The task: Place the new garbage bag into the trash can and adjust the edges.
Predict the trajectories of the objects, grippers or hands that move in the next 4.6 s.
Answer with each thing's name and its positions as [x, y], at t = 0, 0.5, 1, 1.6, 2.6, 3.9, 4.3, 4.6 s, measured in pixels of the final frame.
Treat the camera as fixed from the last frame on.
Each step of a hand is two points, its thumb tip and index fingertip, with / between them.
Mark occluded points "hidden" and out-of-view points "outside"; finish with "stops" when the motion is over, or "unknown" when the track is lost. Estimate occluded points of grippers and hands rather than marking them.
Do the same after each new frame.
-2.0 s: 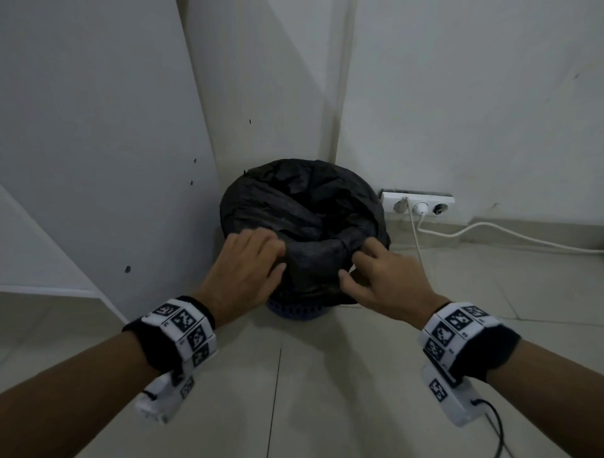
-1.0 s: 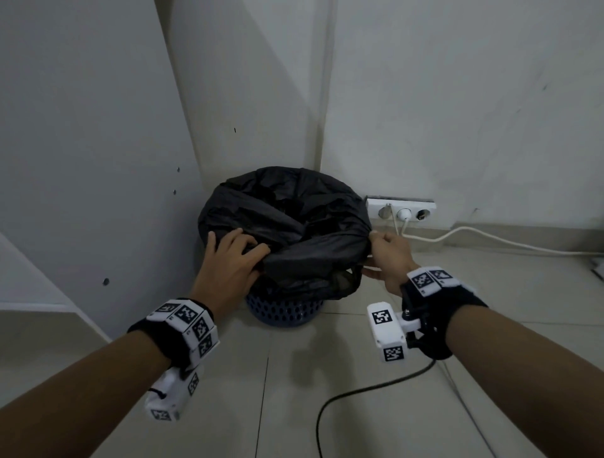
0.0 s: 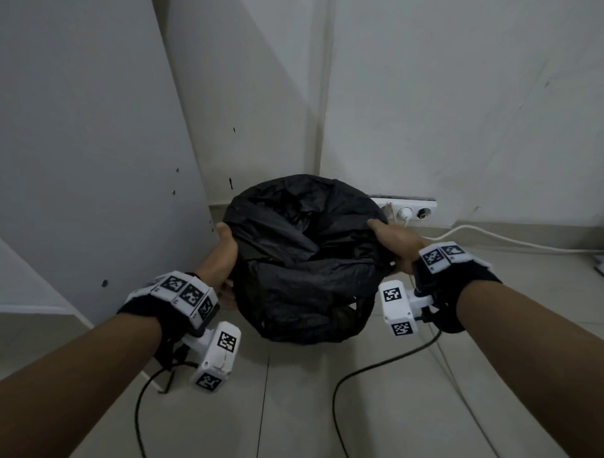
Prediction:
black garbage bag: [307, 257] [305, 272] [293, 261] [281, 272] [281, 297] [272, 299] [273, 294] [279, 284]
blue perforated trash can: [305, 288] [305, 298] [296, 290] [284, 303] [280, 330] [282, 342] [280, 338] [287, 328]
left hand: [224, 223]/[241, 251] [247, 217]/[220, 204] [278, 317]/[247, 296] [286, 292]/[271, 299] [280, 294]/[264, 303] [284, 310]/[278, 305] [291, 325]/[283, 313] [280, 305]/[267, 308]
right hand: [362, 216]/[368, 228] [366, 239]/[368, 233] [362, 221]/[360, 210] [346, 232]/[343, 218] [342, 236]/[334, 222] [337, 243]/[330, 228] [339, 238]/[332, 223] [349, 233]/[343, 219]

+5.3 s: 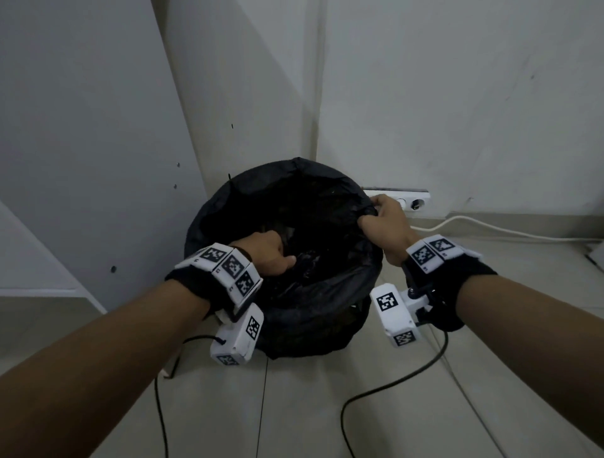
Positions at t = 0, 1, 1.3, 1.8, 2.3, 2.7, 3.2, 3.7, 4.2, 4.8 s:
black garbage bag: [293, 255] [296, 235] [292, 237] [281, 222] [270, 228] [269, 219] [270, 217] [265, 210] [262, 214] [269, 214]
blue perforated trash can: [297, 293] [263, 264] stops
left hand: [297, 251]/[276, 265] [251, 264]/[258, 270] [261, 265]/[270, 266] [255, 256]/[258, 248] [238, 251]/[244, 245] [278, 262]/[286, 252] [274, 266]/[289, 257] [276, 273]/[266, 258] [242, 263]/[246, 272] [299, 251]/[289, 262]
right hand: [359, 221]/[359, 209] [350, 246]/[340, 254] [344, 255]/[333, 263] [311, 251]/[299, 244] [308, 246]/[298, 243] [282, 260]/[284, 271] [271, 306]/[278, 292] [245, 249]/[250, 270] [264, 253]/[269, 267] [277, 288]/[279, 287]

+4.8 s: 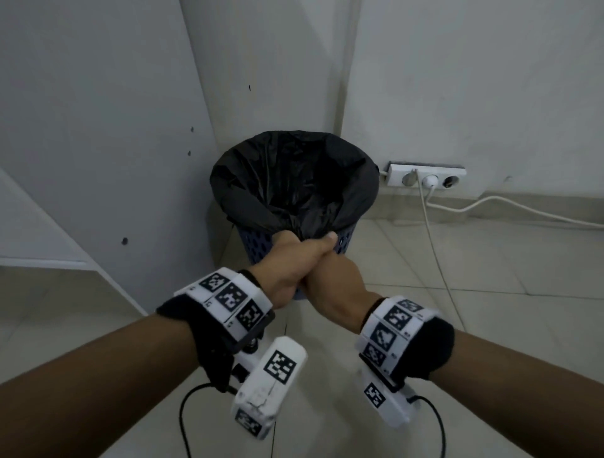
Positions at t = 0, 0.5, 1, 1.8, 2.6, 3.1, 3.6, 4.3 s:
black garbage bag: [294, 185] [301, 184] [296, 181] [294, 180] [321, 182] [319, 178] [319, 182] [341, 187]
blue perforated trash can: [294, 242] [294, 242] [294, 242] [294, 242] [321, 243] [320, 242] [320, 248] [337, 253]
left hand: [328, 228]/[314, 240] [300, 238]/[301, 229] [305, 272]/[293, 245] [304, 230]/[320, 233] [304, 225]/[296, 223] [305, 256]/[296, 243] [281, 238]/[291, 244] [338, 241]/[348, 241]
right hand: [300, 268]/[302, 266] [320, 208]/[298, 233] [287, 218]/[286, 240] [292, 253]/[298, 250] [300, 211]/[290, 238] [291, 232]/[282, 236] [301, 235]/[295, 246] [322, 263]/[318, 257]

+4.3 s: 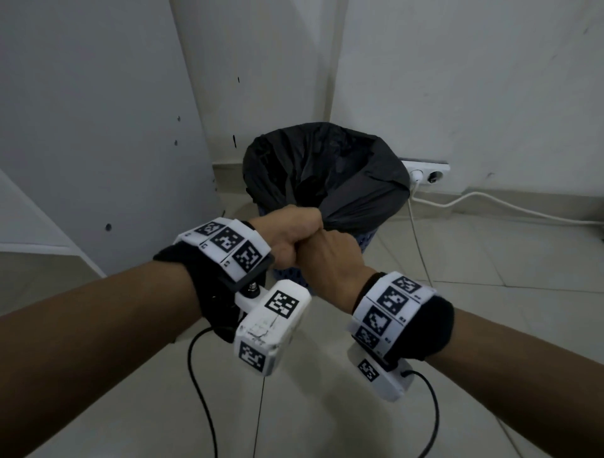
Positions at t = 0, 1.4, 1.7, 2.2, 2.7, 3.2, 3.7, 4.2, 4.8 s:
black garbage bag: [326, 177] [323, 171] [300, 170] [303, 171] [301, 174] [305, 178] [301, 180] [302, 177] [308, 177]
blue perforated trash can: [316, 236] [318, 234] [298, 232] [301, 229] [300, 231] [301, 237] [300, 241] [300, 242] [307, 241]
left hand: [321, 229]/[331, 229] [312, 215]/[319, 229] [321, 215]/[331, 223] [307, 228]/[304, 234] [302, 237]/[297, 240] [301, 243]/[308, 246] [296, 246]/[292, 267] [293, 230]/[301, 232] [317, 234]/[317, 226]
right hand: [307, 251]/[303, 246] [341, 197]/[326, 227] [330, 205]/[326, 224] [321, 218]/[305, 232] [308, 224]/[294, 241] [303, 230]/[297, 241] [284, 234]/[277, 242] [292, 232]/[294, 234] [316, 245]/[315, 255]

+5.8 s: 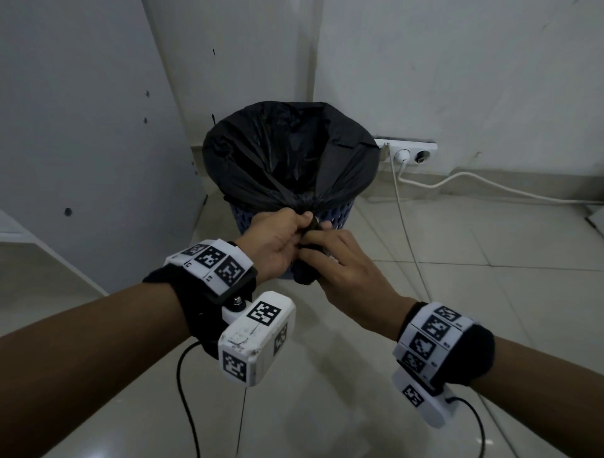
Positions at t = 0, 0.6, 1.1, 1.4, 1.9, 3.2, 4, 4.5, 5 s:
left hand: [312, 217]/[319, 219] [303, 221]/[308, 220] [305, 221]/[310, 218] [303, 219]/[309, 215] [304, 219]/[312, 216] [310, 231]/[316, 224] [308, 223]/[315, 216] [301, 231]/[301, 219] [302, 229]/[301, 215]
right hand: [314, 255]/[304, 249] [315, 276]/[315, 277] [320, 247]/[315, 238] [313, 261]/[308, 258] [310, 260]/[315, 205] [311, 267]/[314, 240] [306, 232]/[312, 226] [303, 248]/[303, 233] [300, 251]/[301, 239]

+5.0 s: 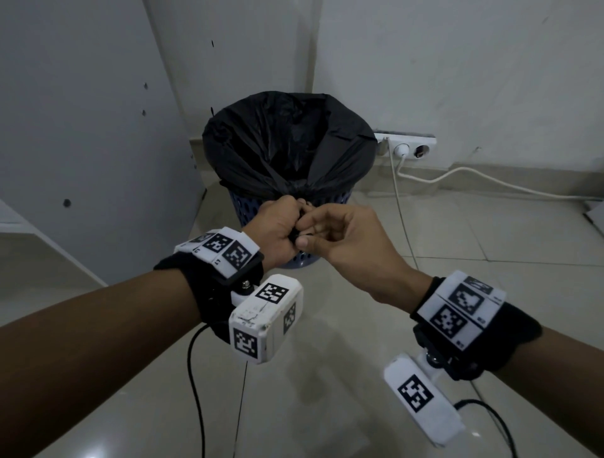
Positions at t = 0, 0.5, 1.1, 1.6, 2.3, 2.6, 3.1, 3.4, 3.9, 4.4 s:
left hand: [300, 222]/[300, 208] [302, 221]/[301, 208] [309, 209]/[315, 204] [309, 205]/[317, 205] [310, 217]/[319, 210] [312, 212]/[320, 207] [315, 206]/[322, 201] [314, 209]/[321, 204] [316, 215]/[321, 205] [317, 212]/[327, 207]
right hand: [298, 243]/[299, 231] [297, 235]/[299, 233] [312, 231]/[305, 229] [312, 220]/[315, 236] [314, 230]/[314, 215] [316, 226]/[315, 217] [321, 212]/[326, 222] [318, 207]/[323, 210] [323, 217]/[322, 208] [328, 209]/[320, 213]

